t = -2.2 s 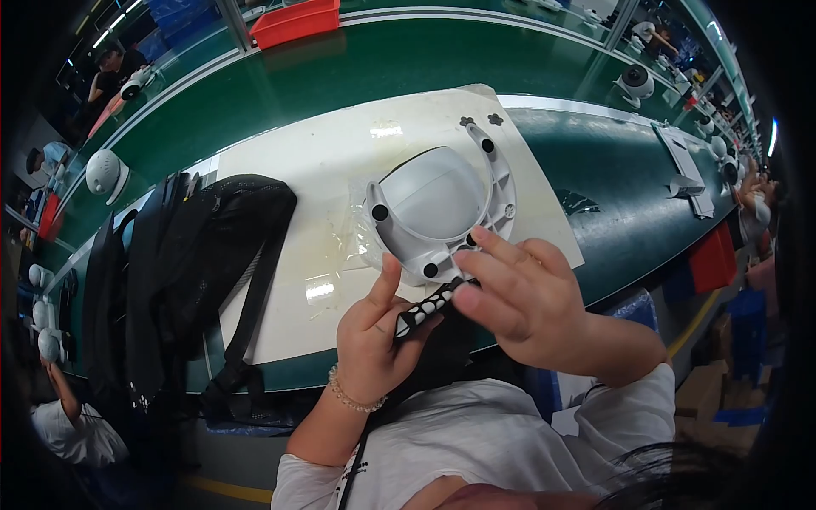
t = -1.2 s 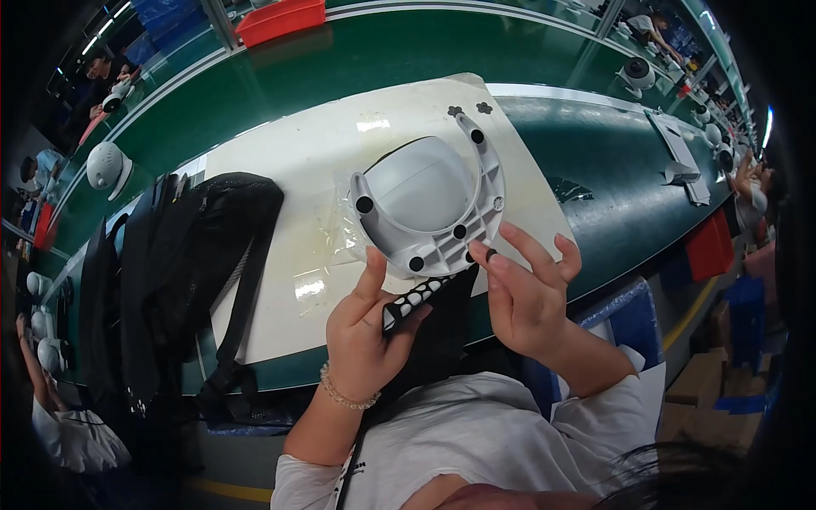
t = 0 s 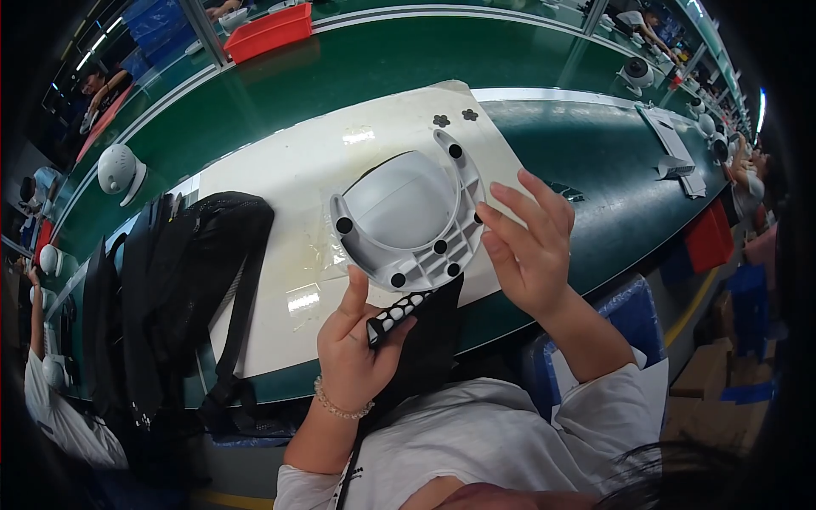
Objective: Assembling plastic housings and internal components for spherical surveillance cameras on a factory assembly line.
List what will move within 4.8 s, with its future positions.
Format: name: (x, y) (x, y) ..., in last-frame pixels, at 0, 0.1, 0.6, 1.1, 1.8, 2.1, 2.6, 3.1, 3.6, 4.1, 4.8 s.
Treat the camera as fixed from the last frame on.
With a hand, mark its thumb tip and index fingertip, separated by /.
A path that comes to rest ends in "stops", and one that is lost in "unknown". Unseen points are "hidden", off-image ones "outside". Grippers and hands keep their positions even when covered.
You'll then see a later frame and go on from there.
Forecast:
white spherical camera with stand: (404, 209) (404, 209) (410, 201) (440, 35) (538, 44) stops
white spherical camera with stand: hidden hidden hidden hidden hidden (618, 351) (615, 345) (667, 278) (385, 211) stops
black sheet of adhesive pads: (412, 324) (412, 324) (426, 320) (422, 328) (378, 315) (352, 311) (351, 312) (397, 329) (396, 319) (385, 332) (406, 332)
left hand: (399, 322)/(381, 317) (401, 322)/(382, 317) (410, 326)/(391, 314) (408, 352)/(398, 333) (362, 314)/(339, 281) (329, 301)/(314, 282) (333, 300)/(311, 282) (384, 329)/(370, 309) (383, 319)/(383, 297) (382, 337)/(365, 327) (390, 337)/(380, 329)
right hand: (489, 234)/(483, 214) (489, 238)/(485, 214) (470, 170)/(450, 165) (420, 72)/(429, 66) (632, 307)/(633, 299) (614, 349)/(619, 341) (615, 357)/(630, 338) (649, 321)/(696, 286) (430, 248)/(392, 165) (481, 229)/(475, 174) (453, 308)/(457, 302)

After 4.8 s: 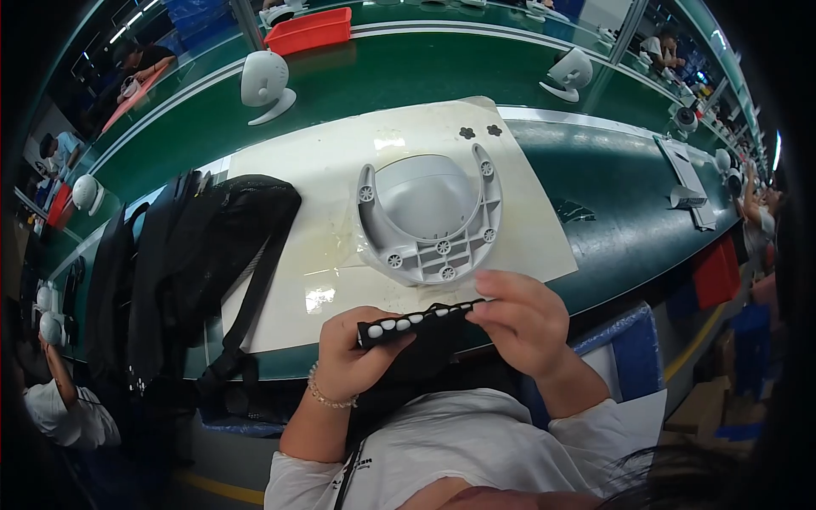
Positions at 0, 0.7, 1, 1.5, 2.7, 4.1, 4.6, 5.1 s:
black sheet of adhesive pads: (423, 334) (417, 338) (418, 335) (420, 329) (444, 322) (432, 322) (406, 332) (416, 324)
left hand: (406, 337)/(398, 328) (407, 337)/(399, 330) (405, 338)/(399, 327) (409, 337)/(401, 325) (412, 344)/(422, 323) (405, 346)/(416, 321) (409, 335)/(397, 320) (408, 339)/(392, 324)
right hand: (474, 315)/(480, 308) (454, 331)/(469, 337) (447, 333)/(484, 336) (479, 310)/(497, 286) (432, 201)/(420, 141) (424, 277)/(412, 263) (435, 327)/(427, 307) (411, 268)/(421, 190)

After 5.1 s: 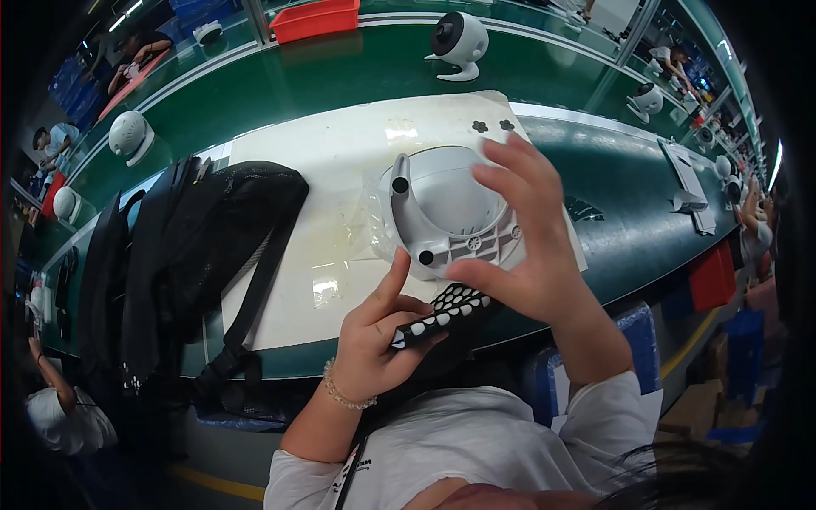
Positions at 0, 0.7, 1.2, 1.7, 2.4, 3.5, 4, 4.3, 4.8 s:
white spherical camera with stand: (459, 43) (482, 47) (524, 81) (553, 113) stops
black sheet of adhesive pads: (444, 320) (443, 342) (424, 326) (425, 324) (450, 322) (442, 320) (445, 324) (450, 316) (463, 310)
left hand: (435, 335)/(420, 320) (420, 361)/(423, 339) (417, 340)/(406, 328) (418, 333)/(401, 308) (449, 330)/(435, 308) (446, 328)/(433, 309) (454, 324)/(445, 308) stops
right hand: (455, 263)/(473, 182) (473, 92)/(469, 84) (501, 126)/(506, 128) (537, 276)/(544, 245) (511, 291)/(506, 271) (501, 302)/(512, 290) (495, 321)/(532, 312) (497, 348)/(503, 350) (492, 248)/(496, 193)

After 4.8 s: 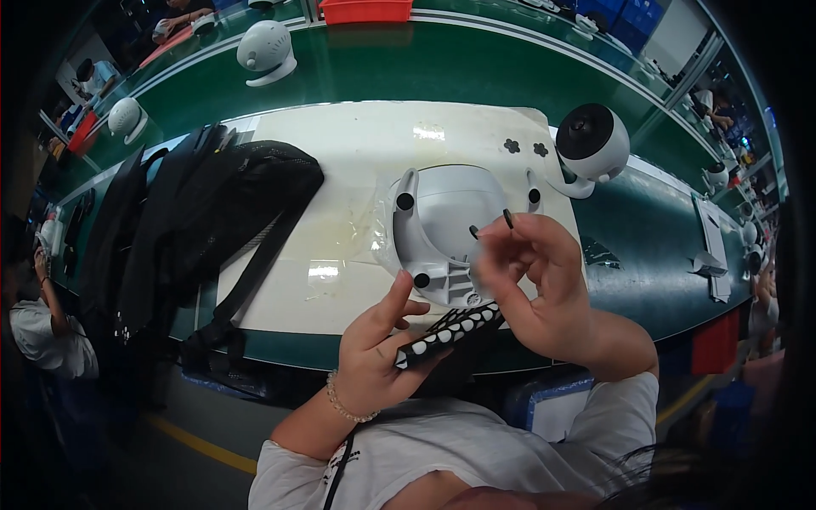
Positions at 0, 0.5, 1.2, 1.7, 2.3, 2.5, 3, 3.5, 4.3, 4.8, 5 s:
white spherical camera with stand: (459, 223) (459, 223) (459, 223) (459, 223) (459, 223) (459, 223) (467, 222) (470, 220) (553, 77) stops
white spherical camera with stand: (267, 52) (267, 52) (267, 52) (267, 52) (267, 52) (267, 52) (267, 52) (267, 52) (413, 36) (432, 81) (458, 186)
black sheet of adhesive pads: (449, 338) (453, 334) (446, 339) (451, 335) (450, 335) (451, 335) (452, 333) (438, 340) (341, 332) (328, 328) (348, 339)
left hand: (441, 348)/(430, 331) (438, 346)/(425, 329) (433, 346)/(422, 330) (436, 341)/(421, 334) (434, 340)/(418, 334) (434, 341)/(418, 335) (436, 339)/(421, 333) (418, 349)/(410, 333) (331, 346)/(322, 329) (323, 337)/(314, 310) (341, 349)/(334, 327)
right hand: (490, 282)/(502, 226) (501, 310)/(510, 304) (491, 309)/(519, 259) (529, 276)/(541, 262) (526, 282)/(531, 258) (526, 266)/(540, 238) (509, 269)/(542, 188) (531, 174)/(508, 186) (403, 87)/(411, 77) (479, 41)/(476, 63) (533, 132)/(516, 148)

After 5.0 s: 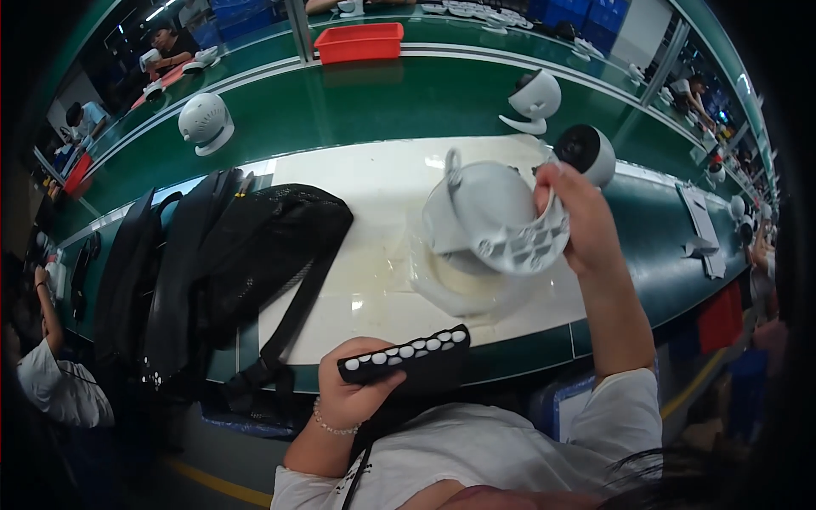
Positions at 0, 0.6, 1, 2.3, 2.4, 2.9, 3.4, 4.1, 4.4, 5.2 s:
white spherical camera with stand: (495, 217) (493, 247) stops
black sheet of adhesive pads: (408, 362) (459, 367) (467, 363) (465, 367) (467, 358) (482, 355) (478, 359) (485, 352) (485, 349) (480, 345)
left hand: (402, 373)/(394, 353) (464, 375)/(452, 345) (448, 371)/(442, 363) (457, 369)/(453, 358) (455, 370)/(450, 359) (459, 363)/(465, 346) (450, 362)/(456, 352) (456, 359)/(462, 343) (458, 365)/(473, 338) (459, 359)/(473, 333)
right hand: (550, 165)/(537, 180) (490, 370)/(507, 342) (514, 352)/(522, 329) (506, 390)/(518, 387) (519, 393)/(538, 380) (559, 201)/(569, 129) (560, 211)/(570, 134) (517, 227)/(521, 166) (479, 244)/(469, 191) (502, 298)/(503, 297)

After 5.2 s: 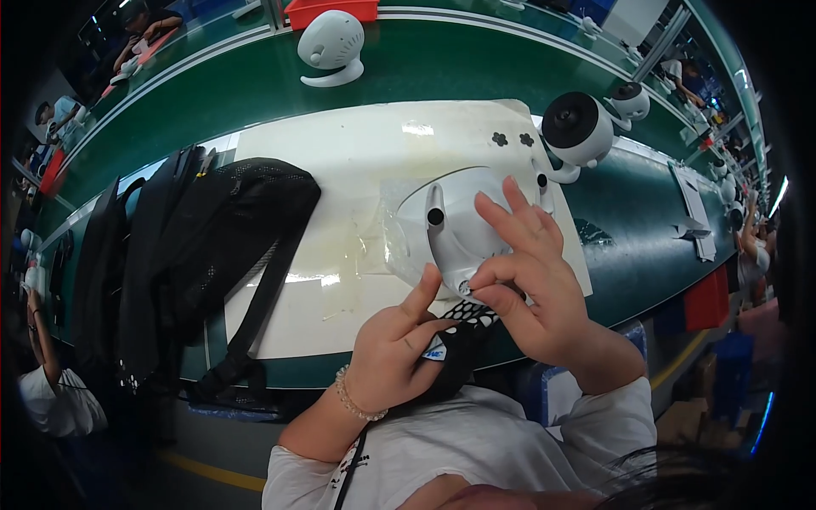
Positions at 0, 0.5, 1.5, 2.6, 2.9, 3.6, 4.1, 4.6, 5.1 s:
left hand: (437, 347)/(451, 321) (433, 344)/(443, 321) (423, 345)/(446, 324) (423, 339)/(435, 319) (439, 341)/(431, 320) (424, 341)/(439, 322) (426, 335)/(431, 324) stops
right hand: (483, 289)/(485, 287) (480, 324)/(473, 289) (488, 350)/(489, 356) (458, 389)/(466, 402) (452, 391)/(459, 414) (475, 384)/(487, 403) (513, 278)/(537, 247) (514, 318)/(488, 318) (550, 148)/(555, 110)

